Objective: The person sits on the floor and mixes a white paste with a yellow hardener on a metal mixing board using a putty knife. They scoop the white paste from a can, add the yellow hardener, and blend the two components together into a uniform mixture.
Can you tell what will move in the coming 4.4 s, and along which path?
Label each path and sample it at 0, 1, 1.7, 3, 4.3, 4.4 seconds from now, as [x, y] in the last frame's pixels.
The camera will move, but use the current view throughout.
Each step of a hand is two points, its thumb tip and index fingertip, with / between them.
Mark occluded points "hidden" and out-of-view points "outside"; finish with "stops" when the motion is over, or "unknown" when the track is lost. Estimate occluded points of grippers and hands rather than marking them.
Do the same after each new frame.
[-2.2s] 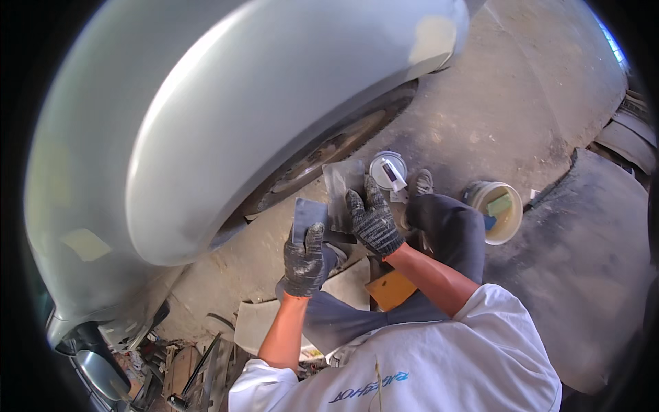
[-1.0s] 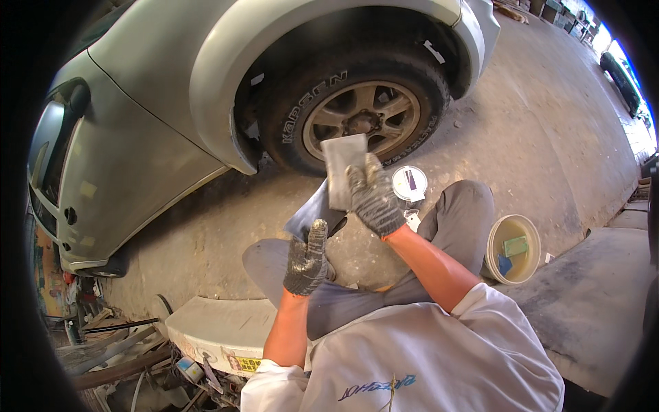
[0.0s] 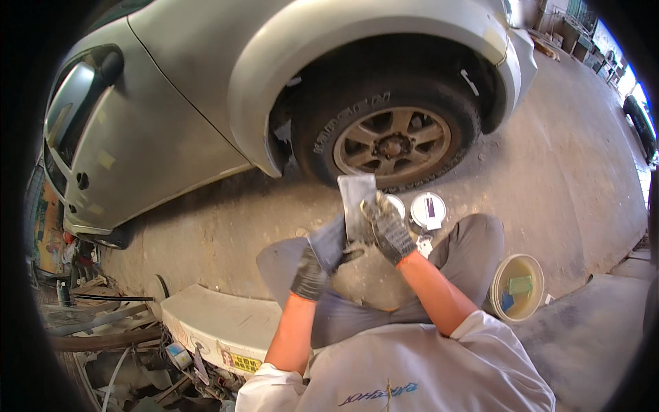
small blue-gray metal putty scraper: [329, 241] [338, 235] [339, 225] [339, 232] stops
long gray metal putty scraper: [359, 206] [361, 209] [378, 190] [356, 201] [375, 198] [377, 197]
left hand: [328, 234]/[347, 221] [316, 233]/[332, 224] [311, 232]/[328, 224] [319, 228]/[336, 226] [338, 238]/[335, 231] [337, 238]/[333, 230]
right hand: [358, 218]/[358, 200] [369, 217]/[372, 203] [377, 199]/[384, 187] [364, 215]/[370, 199] [368, 214]/[374, 203] [370, 217]/[373, 204]

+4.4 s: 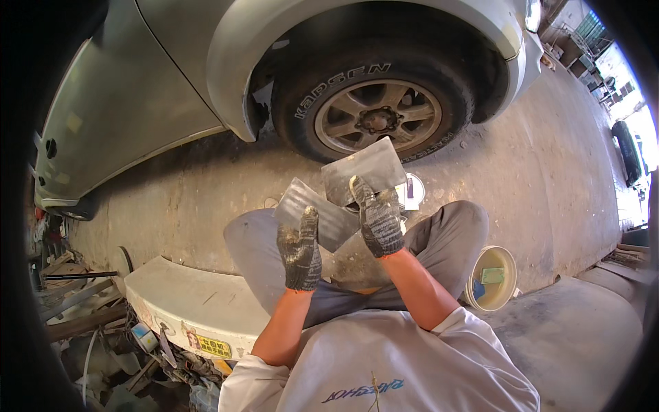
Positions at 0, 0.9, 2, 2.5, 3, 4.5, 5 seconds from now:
small blue-gray metal putty scraper: [316, 214] [319, 218] [304, 218] [305, 222] [306, 220] [312, 221] [308, 225]
long gray metal putty scraper: [364, 172] [351, 177] [350, 200] [347, 197] [347, 187] [350, 200] [341, 219]
left hand: [315, 216]/[310, 206] [316, 211]/[311, 197] [301, 214]/[295, 204] [301, 217]/[295, 205] [303, 216]/[294, 201] [300, 215]/[293, 207] [308, 221]/[302, 209]
right hand: [354, 194]/[358, 179] [350, 208]/[342, 192] [338, 219]/[334, 207] [342, 223]/[337, 210] [345, 217]/[338, 207] [346, 212]/[342, 201] [344, 243]/[330, 227]

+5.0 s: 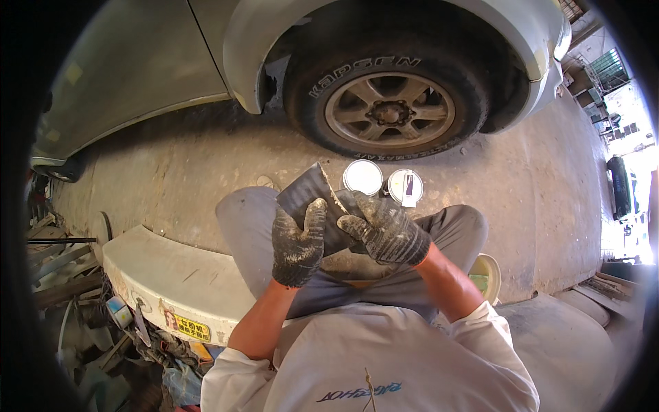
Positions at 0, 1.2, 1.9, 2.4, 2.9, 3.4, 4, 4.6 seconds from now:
small blue-gray metal putty scraper: [317, 208] [316, 209] [311, 216] [313, 216] [308, 208] [303, 212] [307, 217] [329, 230]
long gray metal putty scraper: [351, 206] [350, 212] [334, 197] [339, 199] [338, 197] [327, 191] [340, 219] [358, 204]
left hand: [318, 204]/[312, 191] [317, 206]/[311, 191] [307, 206]/[301, 196] [311, 210]/[304, 195] [307, 207]/[301, 194] [305, 208]/[299, 190] [306, 212]/[302, 201] [320, 231]/[317, 212]
right hand: [351, 232]/[339, 214] [351, 244]/[336, 225] [351, 219]/[338, 202] [353, 216]/[342, 197] [350, 222]/[342, 199] [338, 220]/[330, 200] [346, 264]/[330, 227] [369, 204]/[366, 187]

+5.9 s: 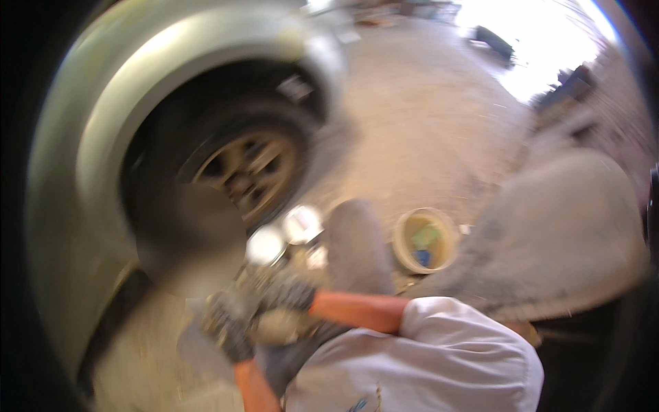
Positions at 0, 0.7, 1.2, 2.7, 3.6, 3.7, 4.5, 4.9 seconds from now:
small blue-gray metal putty scraper: [221, 312] [231, 315] [225, 310] [238, 301] [249, 314] [252, 312] [236, 313] [230, 315]
long gray metal putty scraper: hidden [239, 280] [245, 294] [254, 282] [253, 271] [259, 271] [247, 287] [253, 297]
left hand: [232, 299]/[216, 287] [224, 311]/[215, 304] [225, 308]/[217, 300] [236, 300]/[228, 293] [240, 313]/[233, 305] [248, 312]/[243, 304] [232, 309]/[224, 299] [227, 312]/[219, 303]
right hand: [259, 288]/[245, 274] [242, 293]/[237, 280] [253, 307]/[238, 298] [261, 275]/[238, 259] [246, 255]/[233, 270] [251, 262]/[245, 256] [266, 313]/[245, 297] [271, 311]/[244, 304]

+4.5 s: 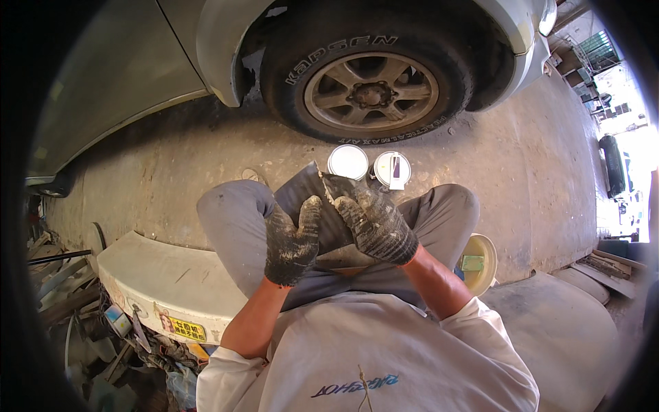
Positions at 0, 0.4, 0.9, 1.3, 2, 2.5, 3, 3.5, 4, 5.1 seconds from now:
small blue-gray metal putty scraper: [313, 208] [308, 206] [300, 213] [294, 213] [290, 216] [281, 192] [317, 229] [277, 198] [310, 205] [324, 207]
long gray metal putty scraper: [343, 192] [341, 205] [355, 186] [346, 205] [344, 211] [364, 187] [334, 174] [329, 171] [334, 192] [329, 174]
left hand: [314, 201]/[311, 186] [307, 201]/[305, 186] [292, 211]/[286, 203] [294, 212]/[283, 197] [290, 211]/[283, 197] [275, 188]/[270, 172] [318, 236]/[315, 219] [263, 185]/[269, 182] [293, 194]/[302, 199] [306, 194]/[314, 195]
right hand: [340, 228]/[334, 199] [347, 229]/[329, 204] [341, 200]/[343, 190] [327, 214]/[324, 202] [335, 251]/[321, 210] [368, 199]/[365, 181] [336, 179]/[340, 162] [337, 183]/[337, 162] [335, 198]/[332, 171] [350, 206]/[352, 165]

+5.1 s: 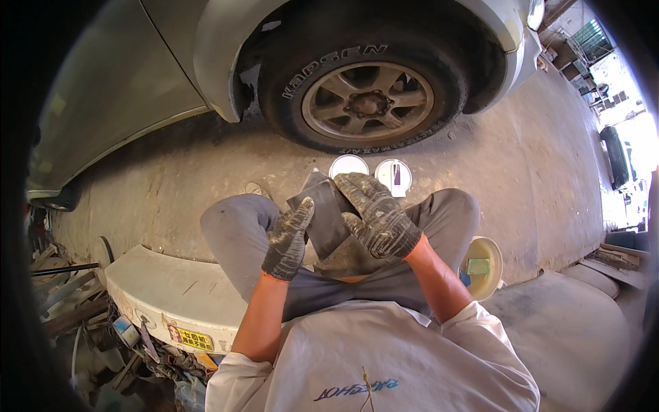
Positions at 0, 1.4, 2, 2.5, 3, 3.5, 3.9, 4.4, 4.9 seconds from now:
small blue-gray metal putty scraper: [324, 217] [304, 212] [319, 231] [312, 207] [307, 204] [306, 207] [307, 208] [300, 208] [274, 201]
long gray metal putty scraper: [327, 185] [348, 194] [363, 171] [354, 175] [335, 189] [336, 217] [338, 225] [337, 219] hidden
left hand: [306, 205]/[314, 206] [299, 225]/[306, 217] [315, 239]/[314, 219] [316, 205]/[305, 194] [310, 206]/[304, 192] [309, 210]/[299, 196] [311, 208]/[300, 200] [303, 206]/[295, 200] [269, 192]/[259, 195]
right hand: [349, 215]/[350, 175] [353, 204]/[357, 201] [375, 178]/[373, 177] [352, 204]/[344, 189] [327, 210]/[350, 172] [341, 247]/[326, 226] [342, 257]/[330, 233] [336, 259]/[326, 230] [311, 234]/[302, 208]

